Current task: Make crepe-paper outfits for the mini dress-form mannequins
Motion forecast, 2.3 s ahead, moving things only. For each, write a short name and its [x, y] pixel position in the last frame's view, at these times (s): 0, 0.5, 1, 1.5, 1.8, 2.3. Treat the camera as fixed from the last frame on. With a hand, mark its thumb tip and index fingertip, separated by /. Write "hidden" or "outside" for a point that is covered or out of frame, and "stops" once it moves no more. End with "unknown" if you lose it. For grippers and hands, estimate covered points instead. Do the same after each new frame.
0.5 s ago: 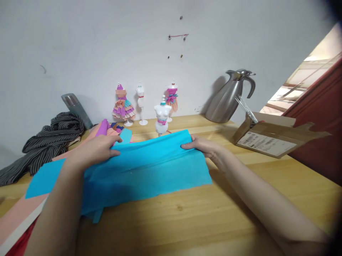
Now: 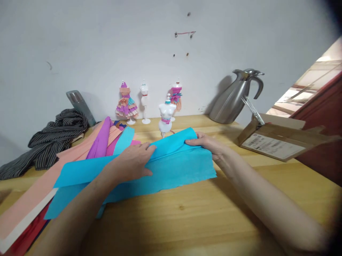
wide turquoise crepe-paper sheet: [136, 176] [134, 166] [133, 168] [127, 173] [128, 175] [125, 174]
left hand: [149, 172]/[154, 157] [135, 159]/[142, 155] [138, 158]/[146, 151] [132, 155]/[137, 154] [138, 170]/[140, 164] [134, 165]/[134, 164]
right hand: [184, 143]/[177, 141] [214, 119]/[194, 114] [188, 142]/[182, 137] [184, 152]/[181, 151] [183, 163]/[178, 162] [182, 158]/[181, 161]

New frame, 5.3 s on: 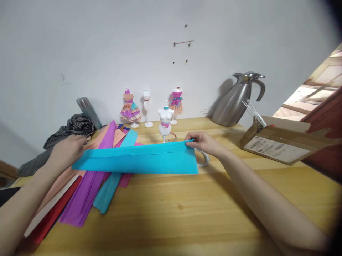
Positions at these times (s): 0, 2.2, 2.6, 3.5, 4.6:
wide turquoise crepe-paper sheet: [136, 159] [135, 165] [129, 166] [131, 164] [132, 164]
left hand: [86, 144]/[88, 147] [133, 158]/[132, 158] [160, 153]/[156, 158] [158, 158]/[152, 159] [158, 159]/[153, 156]
right hand: [185, 144]/[187, 145] [181, 153]/[181, 154] [184, 152]/[183, 154] [186, 154]/[186, 153] [187, 153]/[190, 155]

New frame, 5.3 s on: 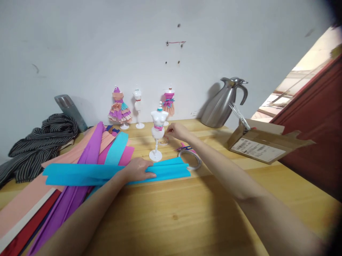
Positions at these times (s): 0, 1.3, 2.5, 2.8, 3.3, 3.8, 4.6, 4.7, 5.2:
wide turquoise crepe-paper sheet: [116, 173] [124, 173] [120, 172] [117, 173] [115, 176] [113, 179] stops
left hand: [155, 176]/[149, 171] [152, 167]/[148, 165] [144, 171]/[146, 167] [146, 167]/[150, 168] [146, 183]/[146, 186] [154, 175]/[151, 169] [151, 177]/[150, 175] [151, 176]/[151, 174] [152, 174]/[153, 170]
right hand: [168, 134]/[167, 135] [178, 159]/[175, 158] [182, 157]/[179, 161] [185, 170]/[185, 172] [185, 167]/[180, 167] [187, 167]/[186, 168] [180, 175]/[182, 173] [181, 175]/[182, 173] [180, 172]/[185, 173]

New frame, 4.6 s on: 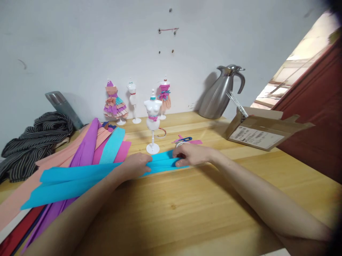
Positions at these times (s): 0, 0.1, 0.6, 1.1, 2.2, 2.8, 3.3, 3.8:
small pink crepe-paper scrap: [192, 142] [192, 142] [192, 142] [192, 142] [192, 142] [192, 142] [192, 142] [182, 136]
right hand: [177, 166]/[179, 163] [178, 166]/[180, 163] [177, 163]/[182, 163] [176, 163]/[180, 164] [180, 165]/[167, 155] [191, 136]/[190, 137] [188, 139]/[184, 138] [189, 130]/[187, 134]

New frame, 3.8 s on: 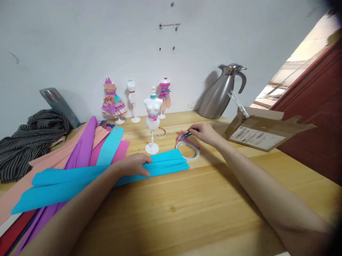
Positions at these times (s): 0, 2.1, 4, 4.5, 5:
small blue-handled scissors: [186, 135] [195, 138] [186, 136] [193, 139] [191, 135]
white tape roll: [188, 150] [188, 150] [188, 150] [188, 150] [186, 142]
right hand: [189, 130]/[187, 133] [192, 139]/[195, 141] [184, 139]/[180, 137] [187, 143]/[197, 146] [189, 135]/[194, 139]

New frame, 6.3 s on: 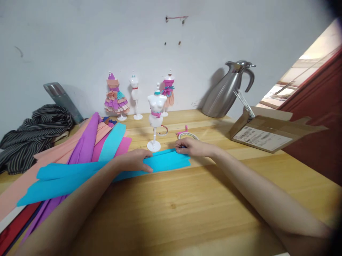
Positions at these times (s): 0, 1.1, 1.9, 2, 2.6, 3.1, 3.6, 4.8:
wide turquoise crepe-paper sheet: [106, 170] [119, 164] [120, 163] [121, 164] [121, 163] [121, 162] [122, 162] [114, 163]
small blue-handled scissors: [181, 147] [181, 136] [177, 143] [176, 143] [175, 146] [178, 143] [176, 145] [179, 153]
left hand: [151, 171]/[152, 160] [133, 149]/[134, 147] [131, 145]/[132, 147] [131, 143]/[132, 144] [131, 146]/[130, 149] [134, 151]/[133, 149] [132, 153]/[131, 151] [138, 154]/[140, 157]
right hand: [177, 151]/[183, 152] [179, 140]/[176, 138] [178, 141]/[174, 142] [179, 141]/[174, 142] [177, 142]/[174, 143] [175, 145]/[170, 144] [172, 145]/[168, 141] [183, 152]/[180, 156]

